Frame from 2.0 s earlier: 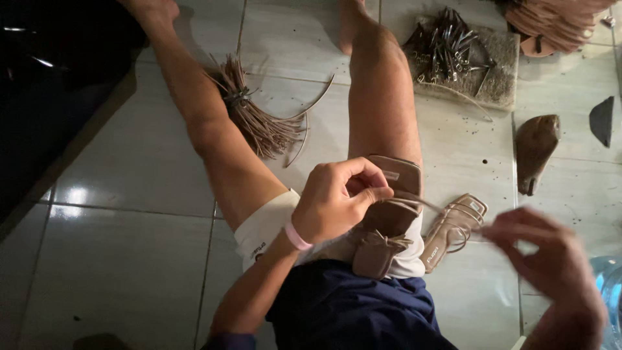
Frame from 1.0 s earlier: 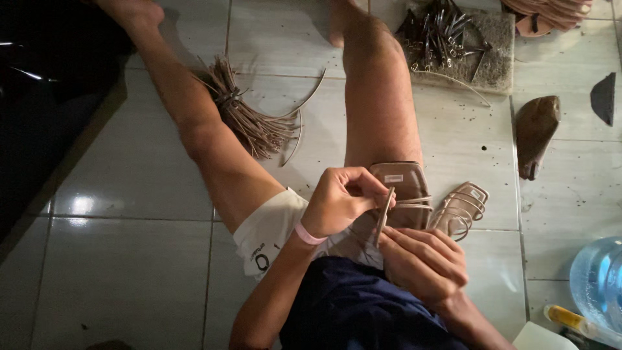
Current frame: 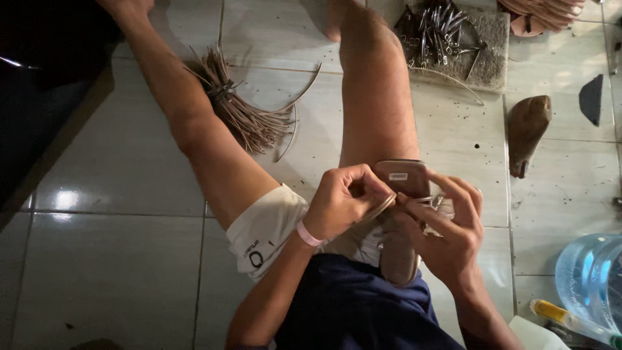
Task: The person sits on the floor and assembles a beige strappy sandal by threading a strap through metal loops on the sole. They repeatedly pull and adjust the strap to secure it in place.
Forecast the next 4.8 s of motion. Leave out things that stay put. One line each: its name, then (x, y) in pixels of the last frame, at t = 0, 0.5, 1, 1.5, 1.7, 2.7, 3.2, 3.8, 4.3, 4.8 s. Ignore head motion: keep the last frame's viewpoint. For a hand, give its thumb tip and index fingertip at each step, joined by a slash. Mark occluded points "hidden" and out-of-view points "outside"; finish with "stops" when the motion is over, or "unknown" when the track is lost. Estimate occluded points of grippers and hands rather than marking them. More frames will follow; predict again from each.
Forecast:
thin beige strap: (385, 204) (392, 206) (401, 210) (390, 203) (389, 205) (404, 224) (408, 232) (398, 217) (404, 227) (393, 212)
left hand: (392, 198)/(387, 195) (386, 200)/(386, 196) (384, 195)/(384, 193) (389, 197)/(392, 195) (385, 198)/(387, 197) (381, 199)/(381, 201) (400, 228)/(396, 204) (395, 218)/(396, 202) (397, 223)/(402, 200) (385, 210)/(397, 196)
right hand: (406, 213)/(409, 200) (418, 220)/(419, 213) (438, 228)/(442, 214) (413, 216)/(403, 205) (418, 221)/(405, 212) (435, 242)/(437, 245) (430, 239)/(431, 241) (424, 238)/(418, 219) (406, 234)/(403, 217) (406, 230)/(402, 220)

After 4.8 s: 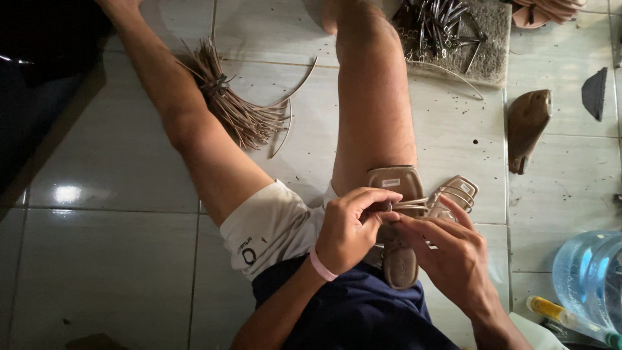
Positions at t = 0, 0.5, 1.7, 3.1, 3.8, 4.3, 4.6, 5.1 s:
beige strappy sandal: (398, 227) (401, 228) (397, 225) (400, 226) (390, 215) stops
thin beige strap: (394, 212) (391, 210) (389, 205) (398, 210) (389, 195) (388, 188) stops
left hand: (385, 210)/(398, 196) (398, 222)/(386, 168) (373, 196)/(370, 180) (375, 207)/(365, 191) (354, 206)/(367, 183) (379, 190)/(377, 170) (387, 184)/(380, 177) (377, 176)/(373, 177)
right hand: (406, 230)/(402, 220) (409, 221)/(407, 214) (398, 221)/(407, 206) (399, 218)/(417, 210) (377, 203)/(383, 179) (386, 203)/(395, 176) (382, 198)/(392, 181) (378, 193)/(389, 183)

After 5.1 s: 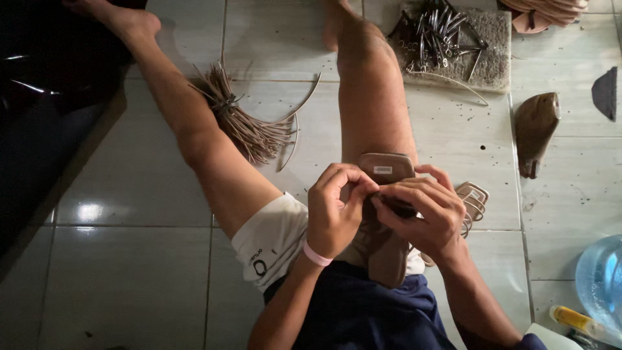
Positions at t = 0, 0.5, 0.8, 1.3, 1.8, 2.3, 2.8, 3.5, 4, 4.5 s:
thin beige strap: (381, 194) (419, 215) (441, 211) (406, 200) (396, 206) (393, 206) (393, 202) (393, 195) (391, 202) (376, 194)
left hand: (372, 181)/(369, 182) (382, 210)/(377, 177) (386, 210)/(386, 190) (386, 206)/(386, 193) (385, 206)/(365, 161) (389, 203)/(373, 174) (392, 204)/(381, 179) (381, 199)/(382, 179) (372, 203)/(380, 175) (356, 195)/(354, 192)
right hand: (375, 198)/(384, 187) (468, 212)/(464, 197) (462, 213)/(464, 189) (430, 199)/(429, 185) (419, 211)/(417, 200) (412, 213)/(413, 203) (410, 202)/(409, 198) (409, 190)/(404, 183) (400, 190)/(397, 191) (386, 199)/(386, 187)

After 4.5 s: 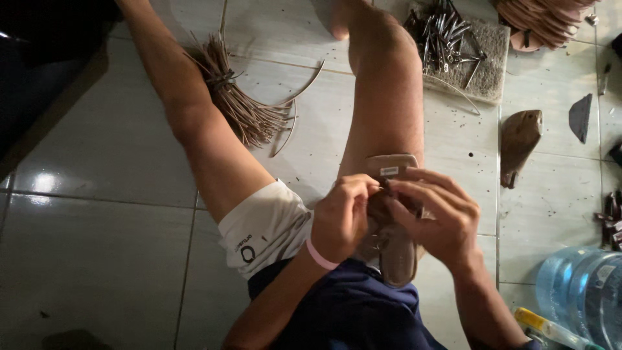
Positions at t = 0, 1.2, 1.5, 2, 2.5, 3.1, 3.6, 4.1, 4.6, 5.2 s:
beige strappy sandal: (395, 220) (391, 227) (379, 175) (372, 179) (367, 165) (372, 139) (368, 121) (376, 127) (383, 139) (392, 144)
thin beige strap: (385, 190) (362, 203) (346, 208) (352, 223) (355, 212) (359, 207) (357, 194) (357, 198) (359, 201) (363, 203)
left hand: (365, 189)/(365, 186) (342, 213)/(345, 193) (340, 225)/(330, 203) (342, 232)/(335, 213) (345, 216)/(327, 175) (352, 211)/(331, 180) (352, 202)/(327, 173) (355, 206)/(335, 183) (358, 208)/(349, 192) (362, 208)/(354, 192)
right hand: (392, 196)/(395, 184) (453, 227)/(461, 219) (363, 250)/(371, 224) (364, 235)/(368, 230) (370, 218)/(370, 216) (389, 216)/(385, 220) (400, 205)/(387, 196) (383, 195)/(385, 180) (377, 203)/(385, 196) (382, 202)/(382, 199)

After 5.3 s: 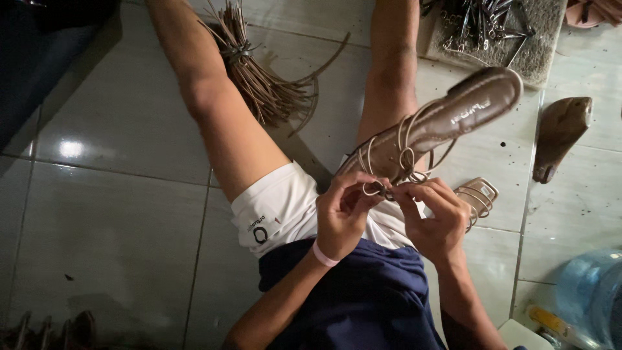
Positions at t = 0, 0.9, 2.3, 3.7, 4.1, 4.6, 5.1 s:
beige strappy sandal: (423, 134) (416, 152) (407, 166) (402, 165) stops
left hand: (379, 196)/(372, 178) (372, 203)/(380, 179) (371, 201)/(371, 181) (371, 201)/(373, 188) (370, 197)/(370, 199) (370, 199)/(375, 180) (370, 201)/(380, 185)
right hand: (400, 189)/(402, 188) (396, 199)/(395, 195) (388, 204)/(388, 199) (383, 200)/(382, 197) (382, 198)/(381, 196) stops

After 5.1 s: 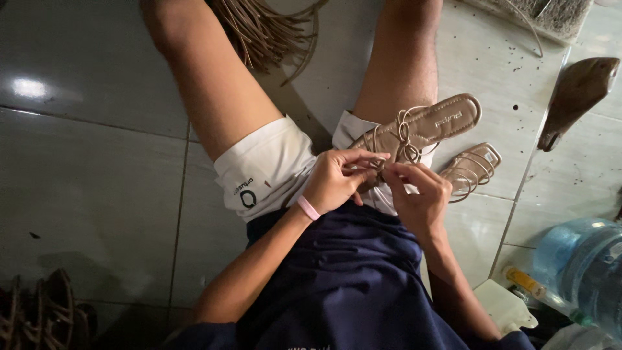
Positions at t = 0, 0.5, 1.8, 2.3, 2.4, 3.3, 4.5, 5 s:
beige strappy sandal: (413, 133) (413, 135) (394, 185) (411, 167) (414, 162) (431, 190) (424, 194) (435, 197)
thin beige strap: (379, 168) (377, 164) (387, 158) (419, 135) (427, 131) (451, 175) (444, 168) (447, 177)
left hand: (376, 174)/(389, 157) (358, 163)/(371, 157) (372, 196)/(359, 159) (393, 144)/(421, 120) (399, 143)/(433, 121) (421, 187)/(454, 183) (427, 194)/(466, 188) (426, 181)/(455, 137)
right hand: (389, 170)/(390, 164) (428, 155)/(429, 143) (446, 179)/(442, 167) (439, 141)/(435, 129) (460, 145)/(450, 133) (443, 183)/(462, 173) (457, 167)/(458, 163) (480, 179)/(489, 179)

